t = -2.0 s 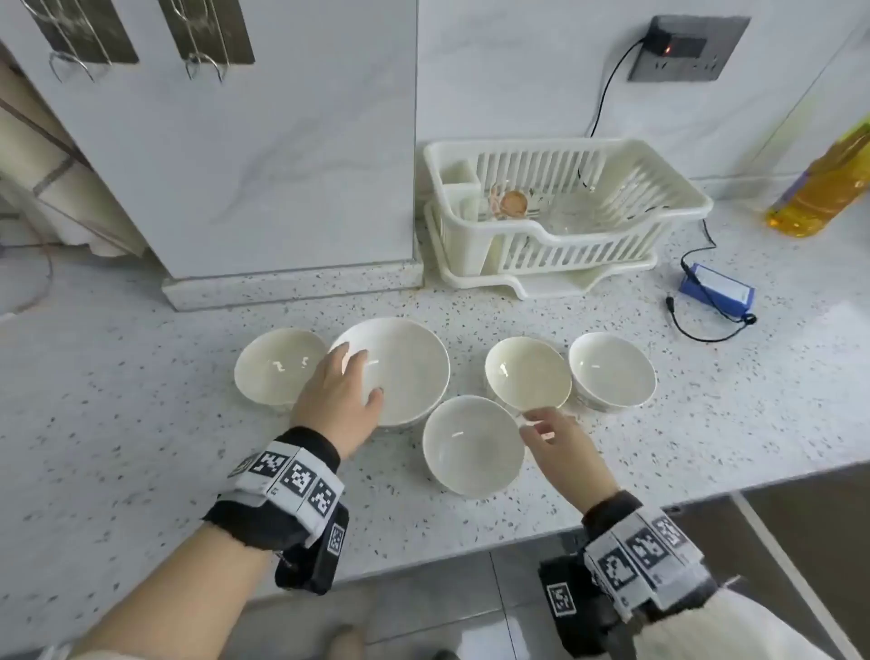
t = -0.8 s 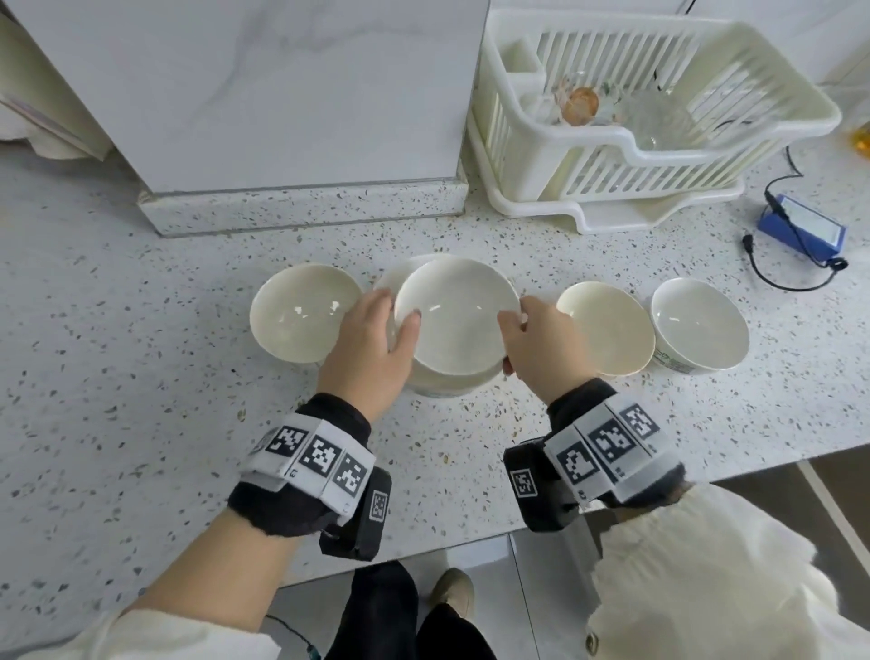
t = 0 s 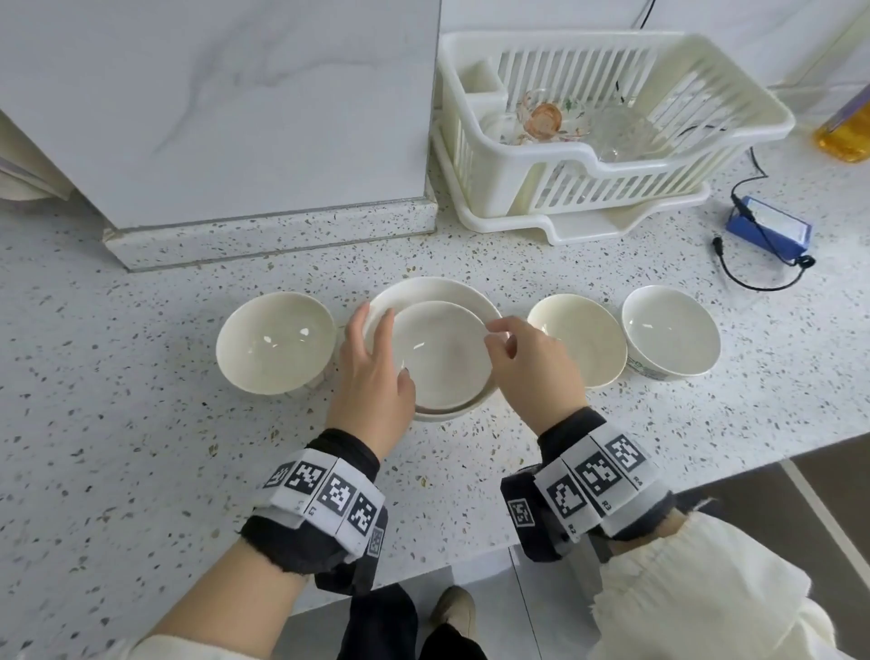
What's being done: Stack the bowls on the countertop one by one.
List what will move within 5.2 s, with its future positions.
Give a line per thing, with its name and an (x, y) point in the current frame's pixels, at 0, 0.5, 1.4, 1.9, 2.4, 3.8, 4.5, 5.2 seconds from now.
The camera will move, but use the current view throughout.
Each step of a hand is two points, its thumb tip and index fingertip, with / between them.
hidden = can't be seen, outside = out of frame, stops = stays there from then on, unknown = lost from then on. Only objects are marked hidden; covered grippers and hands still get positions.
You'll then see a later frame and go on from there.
small white bowl: (439, 355) (458, 387) stops
small white patterned bowl: (670, 332) (670, 332) (577, 288) (453, 336) (448, 342) (448, 389) stops
small cream bowl: (580, 339) (580, 339) (580, 339) (580, 339) (580, 339) (521, 302) (449, 334) (450, 333)
left hand: (399, 368)/(392, 306) (515, 384)/(478, 339) (487, 377)/(467, 354) (409, 339)/(396, 298) (400, 339)/(390, 292) (402, 329)/(388, 295) (396, 333)/(401, 304) (243, 380)/(233, 361)
right hand: (495, 330)/(486, 324) (680, 363)/(720, 337) (629, 329)/(598, 313) (506, 345)/(487, 345) (501, 352)/(483, 353) (569, 324)/(549, 343) (506, 321)/(483, 313) (498, 341)/(490, 357)

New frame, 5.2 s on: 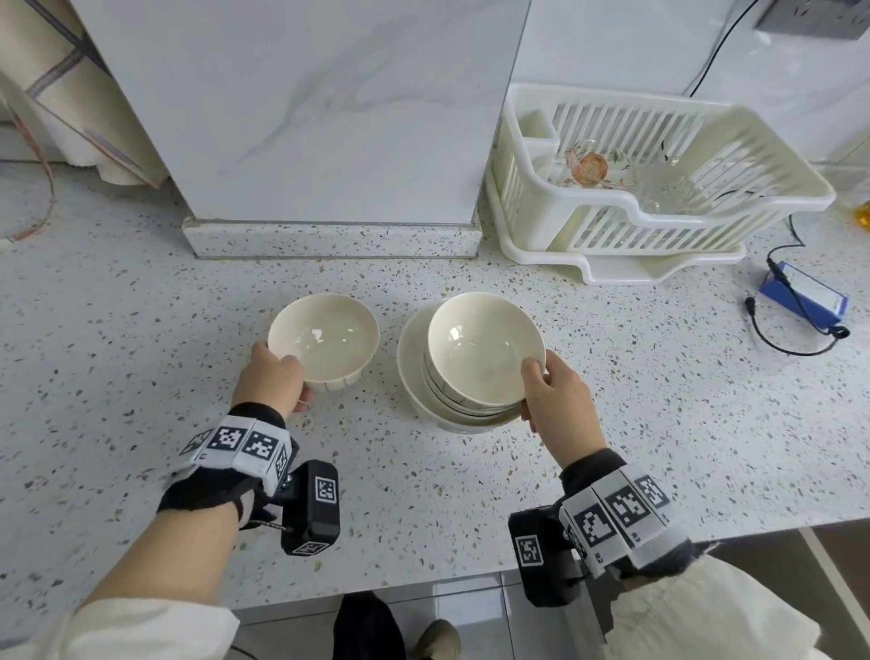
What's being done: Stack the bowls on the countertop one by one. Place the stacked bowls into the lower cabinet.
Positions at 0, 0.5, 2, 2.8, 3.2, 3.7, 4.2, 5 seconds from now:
large white bowl: (459, 374) (459, 374) (459, 374) (459, 374) (459, 374) (468, 378) (530, 428) outside
small white patterned bowl: (472, 401) (472, 401) (472, 401) (472, 401) (472, 401) (482, 385) hidden hidden
small cream bowl: (484, 350) (489, 368) (486, 393) (486, 393) (486, 393) (474, 393) (529, 457) outside
small cream bowl: (324, 340) (447, 301) (485, 341) (494, 338) (491, 337) (491, 339) (568, 398) outside
left hand: (286, 367)/(278, 350) (393, 302)/(396, 282) (440, 307)/(449, 329) (448, 301)/(453, 283) (491, 328)/(455, 314) (479, 338)/(462, 331) (538, 396)/(520, 390) outside
right hand: (529, 363)/(518, 378) (547, 334)/(513, 372) (554, 340)/(518, 347) (566, 320)/(528, 340) (563, 323)/(531, 313) (569, 325)/(507, 326) (677, 402)/(588, 382) outside

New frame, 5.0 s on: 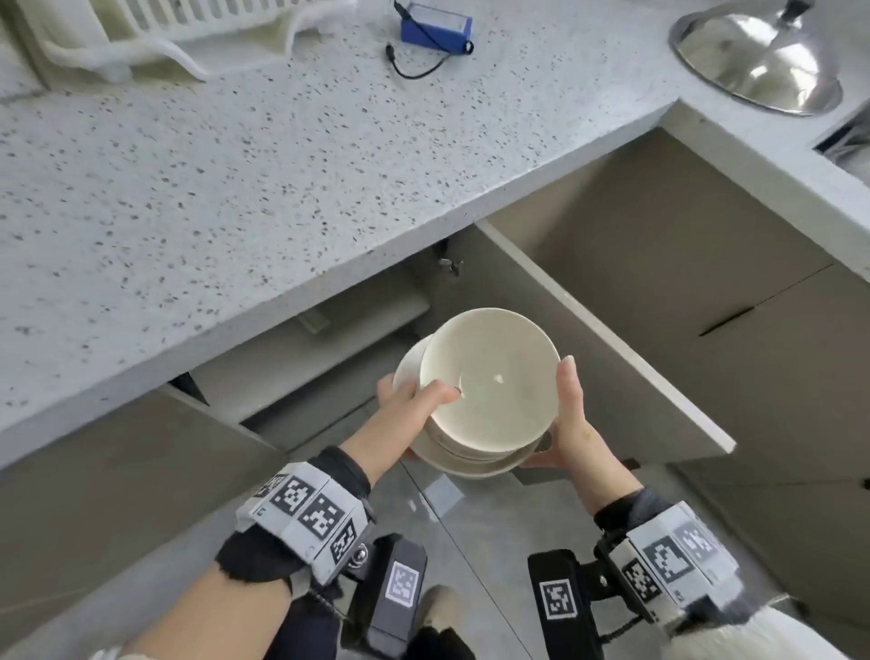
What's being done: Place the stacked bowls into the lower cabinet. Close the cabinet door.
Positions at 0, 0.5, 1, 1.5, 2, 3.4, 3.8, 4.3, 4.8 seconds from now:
large white bowl: (468, 415) (388, 380) (351, 342) (343, 332) (344, 328) (343, 325) (343, 325) hidden hidden
small white bowl: hidden (393, 403) (353, 349) (343, 332) (344, 326) hidden hidden hidden hidden
small white patterned bowl: hidden (394, 399) (353, 343) (344, 327) (344, 321) hidden hidden hidden hidden
small cream bowl: (478, 449) (396, 394) (354, 337) (344, 320) (343, 314) hidden hidden hidden hidden
small cream bowl: (491, 380) (395, 356) (350, 307) (340, 286) (338, 280) (343, 303) (343, 303) hidden hidden
gray-brown cabinet door: (585, 357) (585, 357) (585, 357) (585, 357) (585, 357) (520, 369) (447, 389) (371, 340) (373, 348)
left hand: (461, 387)/(453, 372) (378, 362)/(376, 359) (335, 311)/(334, 309) (323, 294)/(315, 288) (312, 291)/(313, 280) (445, 433)/(466, 425) (357, 450)/(378, 441) (234, 454)/(231, 423) (203, 406)/(204, 394)
right hand: (561, 358)/(498, 369) (429, 325)/(398, 355) (380, 288)/(364, 298) (371, 284)/(363, 284) (370, 302)/(377, 282) (618, 398)/(603, 381) (453, 436)/(452, 412) (273, 396)/(297, 361) (248, 378)/(247, 336)

